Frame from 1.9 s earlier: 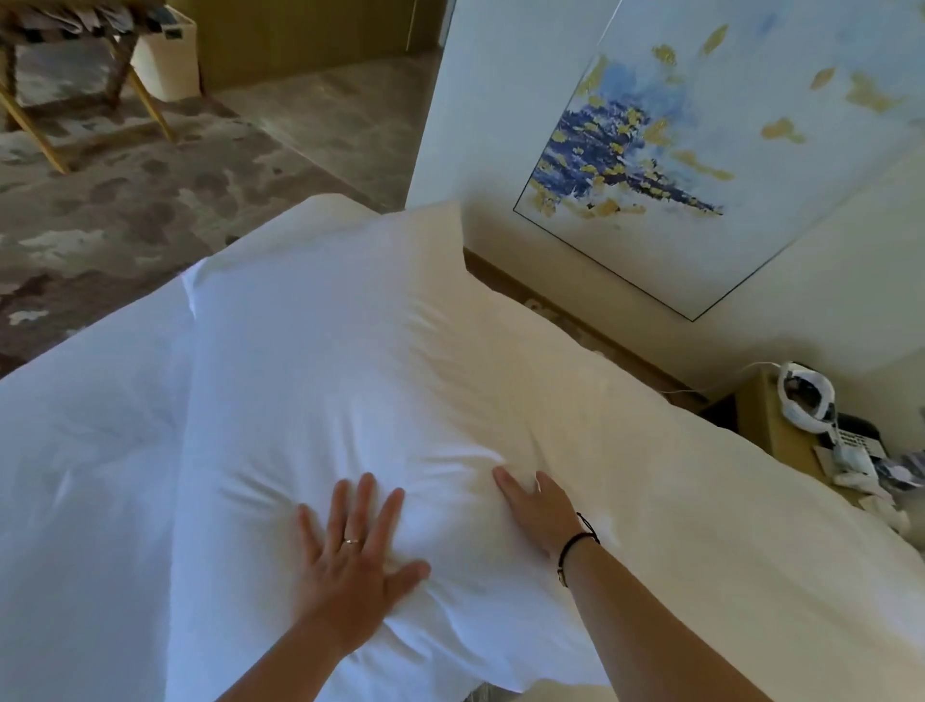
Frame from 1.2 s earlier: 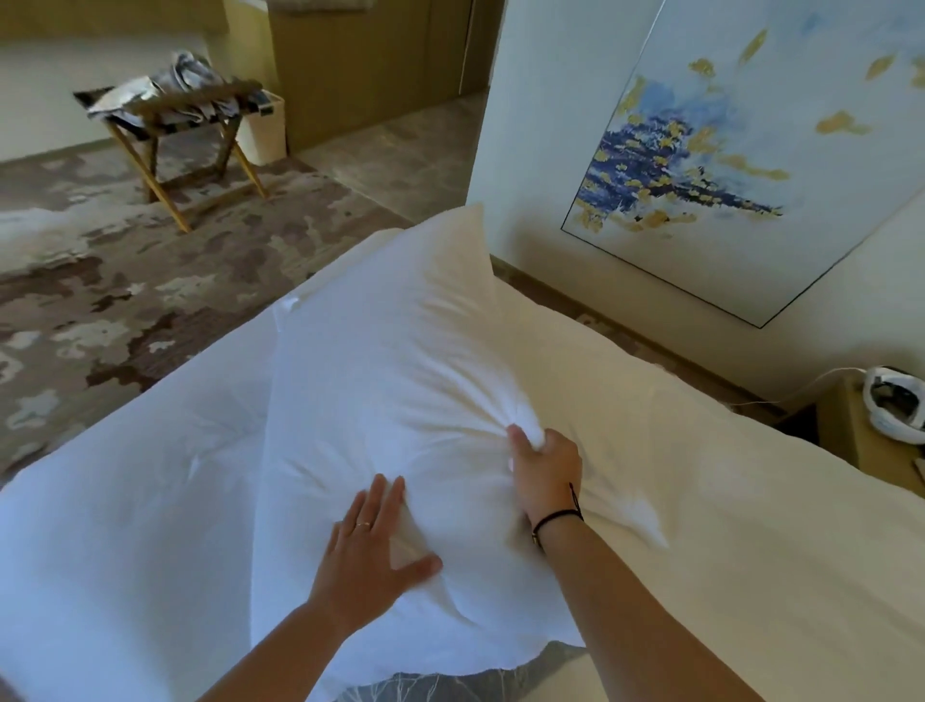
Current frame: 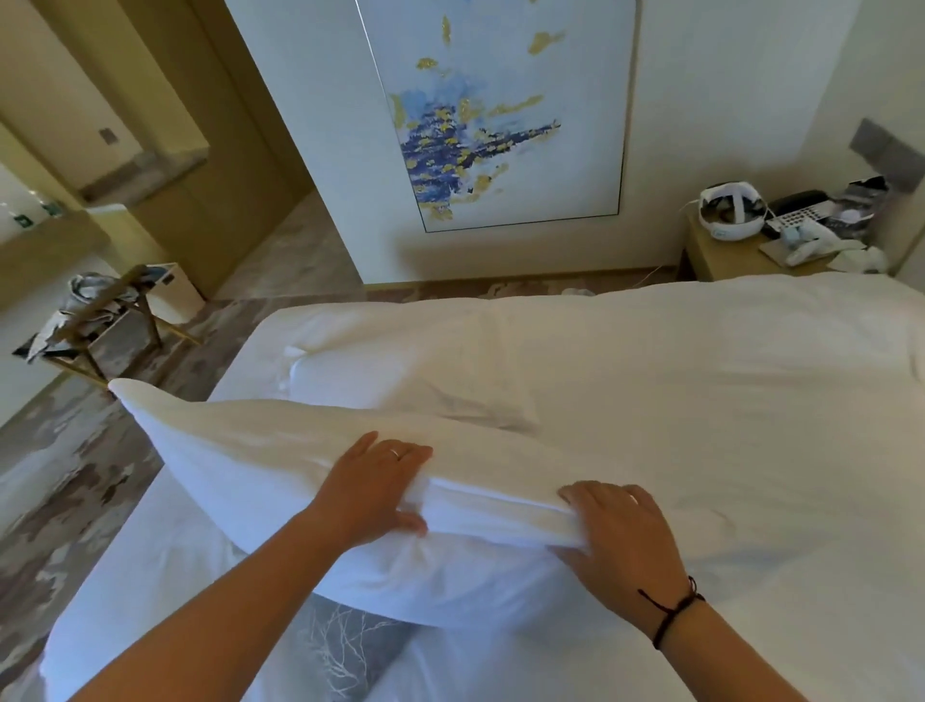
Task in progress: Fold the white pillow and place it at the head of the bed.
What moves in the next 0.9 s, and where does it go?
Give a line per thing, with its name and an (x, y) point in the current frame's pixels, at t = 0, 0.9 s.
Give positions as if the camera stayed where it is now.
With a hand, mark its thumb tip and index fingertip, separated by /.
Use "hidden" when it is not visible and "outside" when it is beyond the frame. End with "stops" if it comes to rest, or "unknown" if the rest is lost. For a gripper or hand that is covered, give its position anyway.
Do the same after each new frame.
large white pillow: (419, 507) (407, 533)
left hand: (432, 524)/(431, 442) (427, 541)/(425, 533)
right hand: (553, 552)/(564, 507) (553, 557)/(565, 567)

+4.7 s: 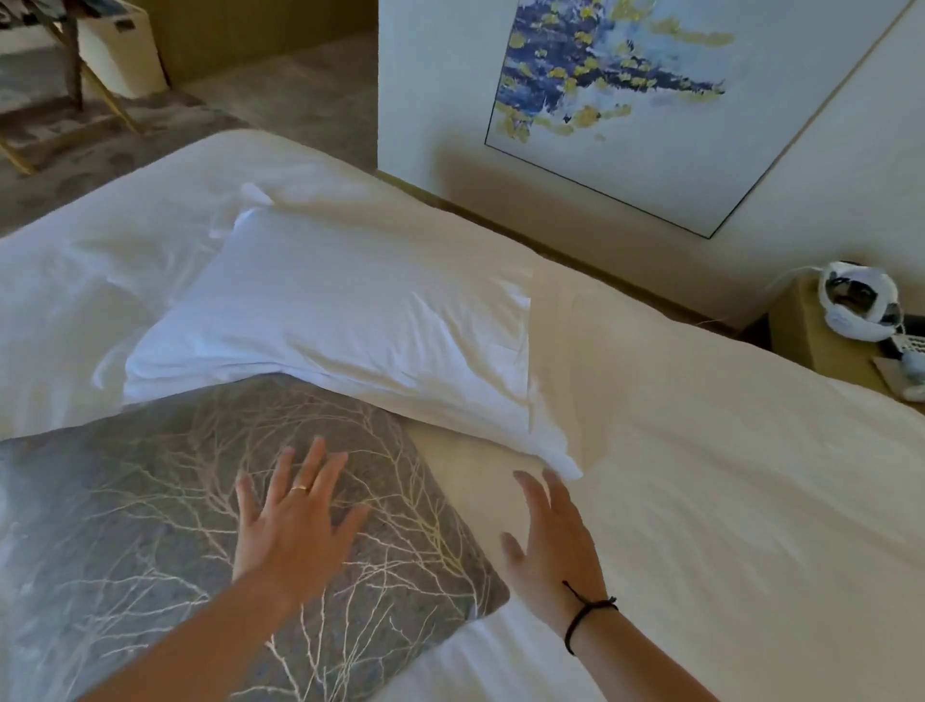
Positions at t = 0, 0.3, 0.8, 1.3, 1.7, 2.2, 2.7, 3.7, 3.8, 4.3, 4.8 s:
small white pillow: (354, 318) (354, 318) (338, 304) (373, 344) (527, 528) (679, 689) (623, 688) outside outside outside outside
left hand: (363, 495)/(339, 441) (367, 485)/(348, 441) (362, 490)/(348, 441) (371, 512)/(341, 449) outside outside outside outside outside outside outside
right hand: (504, 530)/(517, 468) (482, 437)/(472, 373) (499, 409)/(473, 376) (489, 479)/(470, 479) outside outside outside unknown

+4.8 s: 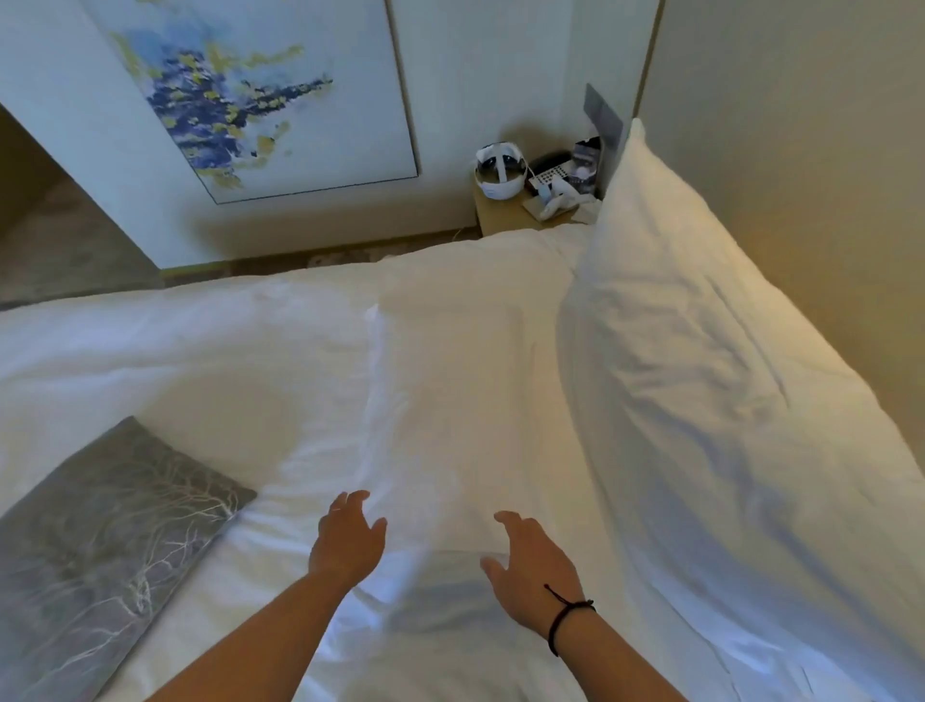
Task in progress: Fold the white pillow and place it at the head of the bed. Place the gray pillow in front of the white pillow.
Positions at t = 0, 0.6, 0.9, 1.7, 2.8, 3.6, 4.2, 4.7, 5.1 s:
small white pillow: (451, 463) (432, 452) (440, 425) (563, 444) (607, 444) stops
gray branch-patterned pillow: (101, 550) (101, 550) (101, 550) (101, 550) (105, 571) (199, 508) (507, 412) (467, 402) (473, 386)
left hand: (381, 518)/(365, 493) (360, 537)/(356, 556) (392, 465)/(389, 479) (516, 504)/(515, 485) (96, 608)/(57, 602) (102, 552)/(96, 536) (465, 471)/(459, 416) (602, 466)/(553, 411) (748, 528)/(725, 460)
right hand: (482, 549)/(495, 507) (382, 540)/(388, 503) (395, 469)/(418, 439) (560, 489)/(566, 457) (174, 516)/(192, 488) (150, 493)/(160, 501) (547, 442)/(568, 459) (703, 510)/(717, 470) outside

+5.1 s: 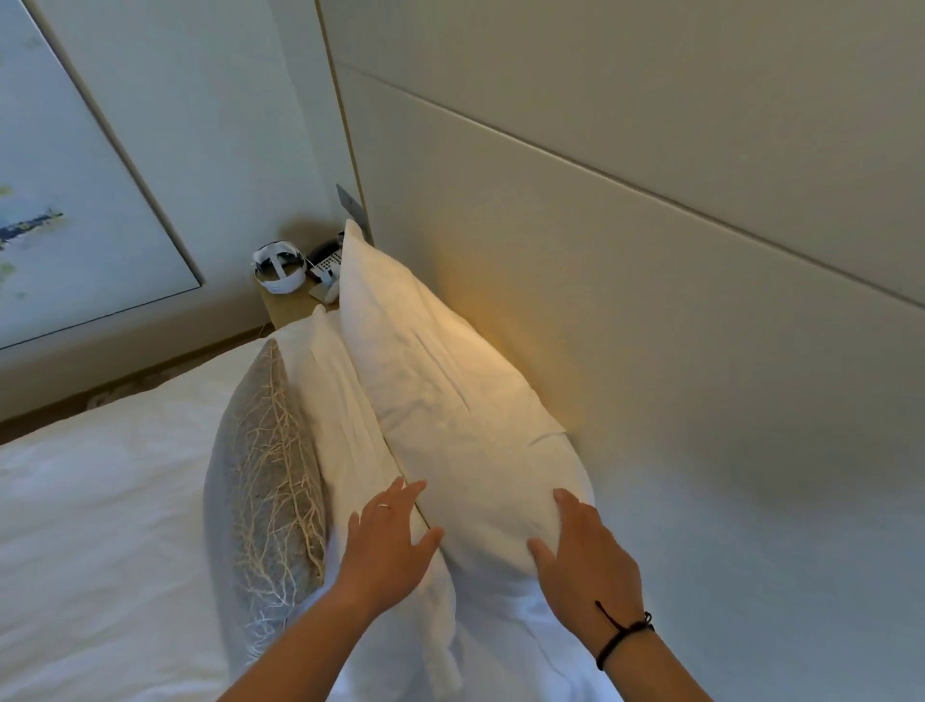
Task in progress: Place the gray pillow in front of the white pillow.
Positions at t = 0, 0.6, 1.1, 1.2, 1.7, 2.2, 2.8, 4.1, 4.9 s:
large white pillow: (462, 420) (449, 415) (453, 415) (450, 412) (456, 404) (447, 370) (439, 349) (456, 375) (483, 402)
left hand: (439, 521)/(422, 475) (481, 500)/(471, 453) (451, 450)/(447, 424) (445, 438)/(440, 414) (406, 357)/(432, 332) (426, 310)/(425, 312) (426, 279)/(428, 276) (441, 309)/(455, 311) (462, 283)/(458, 288)
right hand: (531, 529)/(557, 487) (558, 535)/(570, 561) (636, 496)/(644, 534) (624, 500)/(632, 532) (475, 410)/(497, 393) (446, 382)/(476, 379) (484, 337)/(493, 343) (506, 368)/(531, 372) (632, 410)/(649, 431)

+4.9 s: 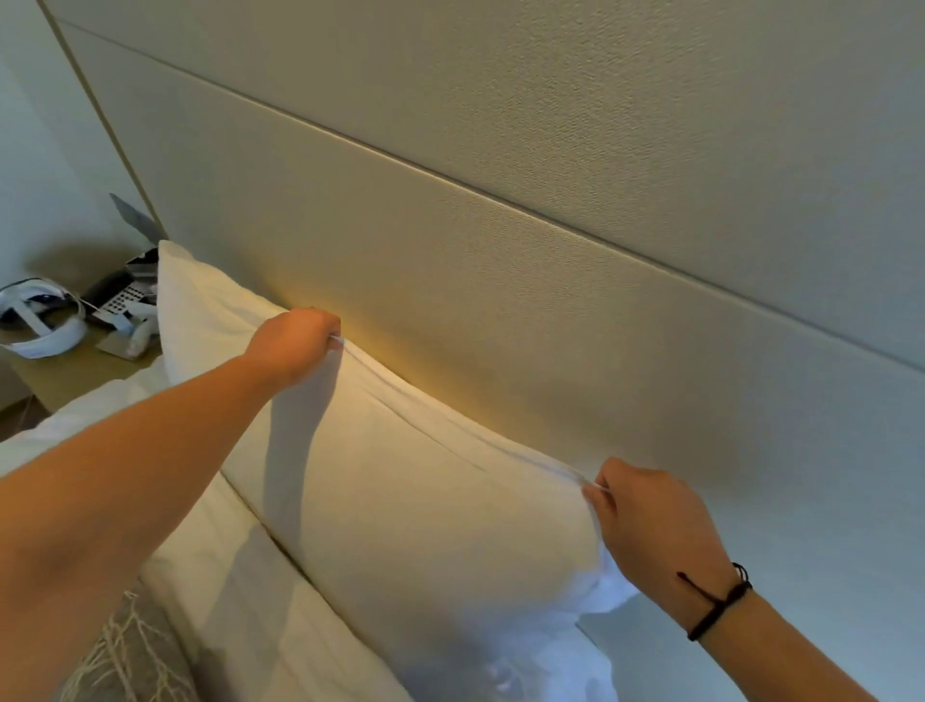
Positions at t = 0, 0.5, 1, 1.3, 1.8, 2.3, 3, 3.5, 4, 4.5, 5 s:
large white pillow: (390, 478) (348, 472) (323, 459) (318, 458) (387, 460) stops
small white pillow: (253, 608) (253, 608) (253, 608) (253, 608) (253, 608) (228, 634) (225, 665) (272, 695) (282, 688) (247, 662) (214, 602)
left hand: (334, 335)/(329, 340) (330, 348)/(332, 345) (230, 298)/(235, 295) (237, 279)/(240, 272) (191, 533)/(224, 498) (186, 540)/(190, 543) (193, 507)/(201, 509) (252, 546)/(249, 555) (249, 538)/(250, 548) (259, 532)/(261, 535) (153, 470)/(154, 457)
right hand: (587, 479)/(611, 501) (399, 411)/(390, 390) (366, 373)/(342, 373) (373, 362)/(365, 371) (275, 507)/(277, 491) (311, 673)/(316, 688) outside outside outside (283, 617)/(276, 598) (236, 542)/(222, 550)

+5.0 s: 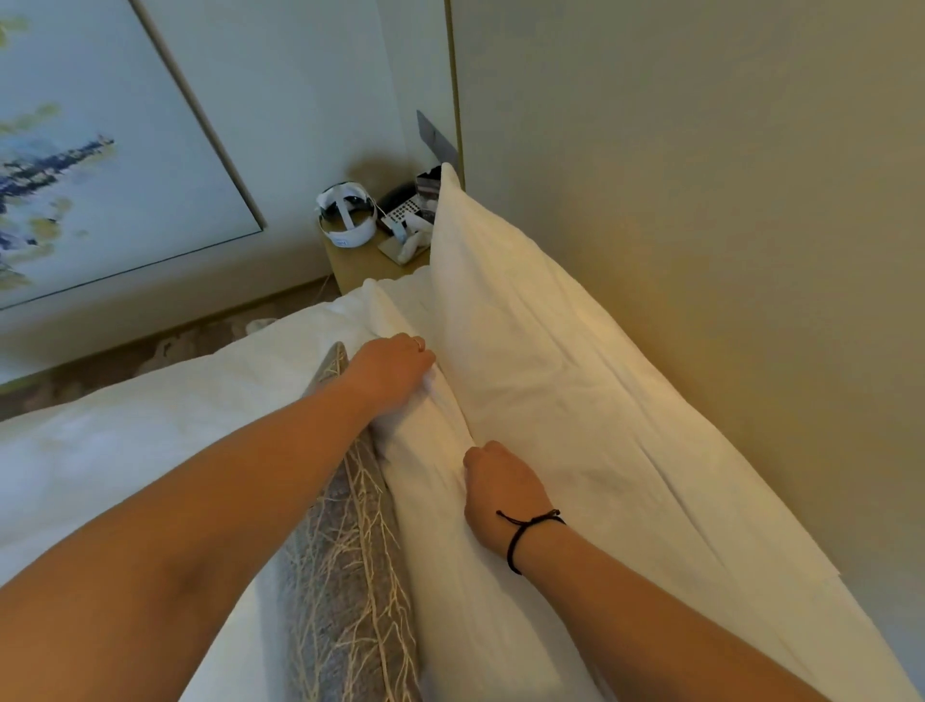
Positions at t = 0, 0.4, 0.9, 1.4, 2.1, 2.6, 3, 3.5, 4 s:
small white pillow: (455, 528) (439, 469) (433, 460) (435, 458) (450, 491) (456, 521) stops
gray branch-patterned pillow: (344, 564) (344, 564) (344, 564) (344, 564) (344, 564) (344, 564) (355, 551) (374, 564) (385, 551)
left hand: (425, 375)/(427, 362) (398, 268)/(406, 258) (419, 328)/(428, 311) (415, 293)/(399, 251) (456, 398)/(458, 401) (419, 424)/(425, 414) (279, 603)/(268, 574) (295, 604)/(268, 579) (336, 557)/(337, 545)
right hand: (487, 481)/(473, 482) (504, 450)/(485, 456) (497, 447)/(492, 455) (505, 446)/(493, 457) (515, 484)/(490, 478) (491, 511)/(482, 502) (275, 682)/(286, 587) outside/(292, 586) (340, 680)/(339, 583)

